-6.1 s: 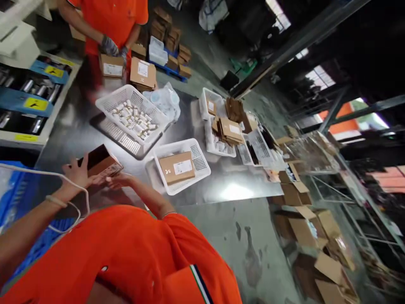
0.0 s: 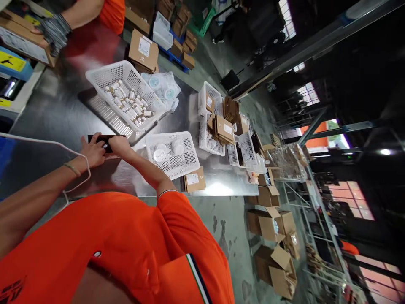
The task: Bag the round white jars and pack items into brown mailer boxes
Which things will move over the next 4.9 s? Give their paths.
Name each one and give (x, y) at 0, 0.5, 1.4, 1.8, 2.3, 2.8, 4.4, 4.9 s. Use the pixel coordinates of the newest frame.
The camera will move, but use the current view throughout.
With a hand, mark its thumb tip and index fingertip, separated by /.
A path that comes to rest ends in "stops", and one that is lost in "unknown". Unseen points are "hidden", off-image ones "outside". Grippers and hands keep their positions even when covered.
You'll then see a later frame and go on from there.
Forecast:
brown mailer box: (105, 146) (107, 147) (107, 146) (107, 146) (111, 146) (115, 147) (110, 150) (108, 151)
white basket of small bottles: (126, 96) (126, 96) (126, 96) (126, 96) (126, 96) (126, 96) (127, 97) (133, 110)
left hand: (108, 152)/(106, 156) (108, 154)/(108, 154) (107, 155)/(106, 154) (106, 156)/(107, 155) (110, 158)/(111, 156) (116, 158)/(116, 149) (110, 156)/(104, 140) (107, 156)/(104, 139)
right hand: (103, 140)/(108, 144) (121, 130)/(116, 126) (118, 147)/(117, 147) (108, 156)/(115, 149) (111, 151)/(113, 149) unknown

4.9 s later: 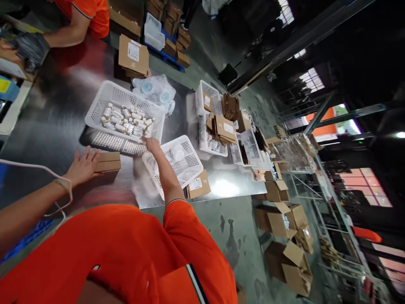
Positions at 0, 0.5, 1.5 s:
right hand: (148, 142)/(144, 139) (104, 171)/(108, 153) (109, 172)/(110, 157)

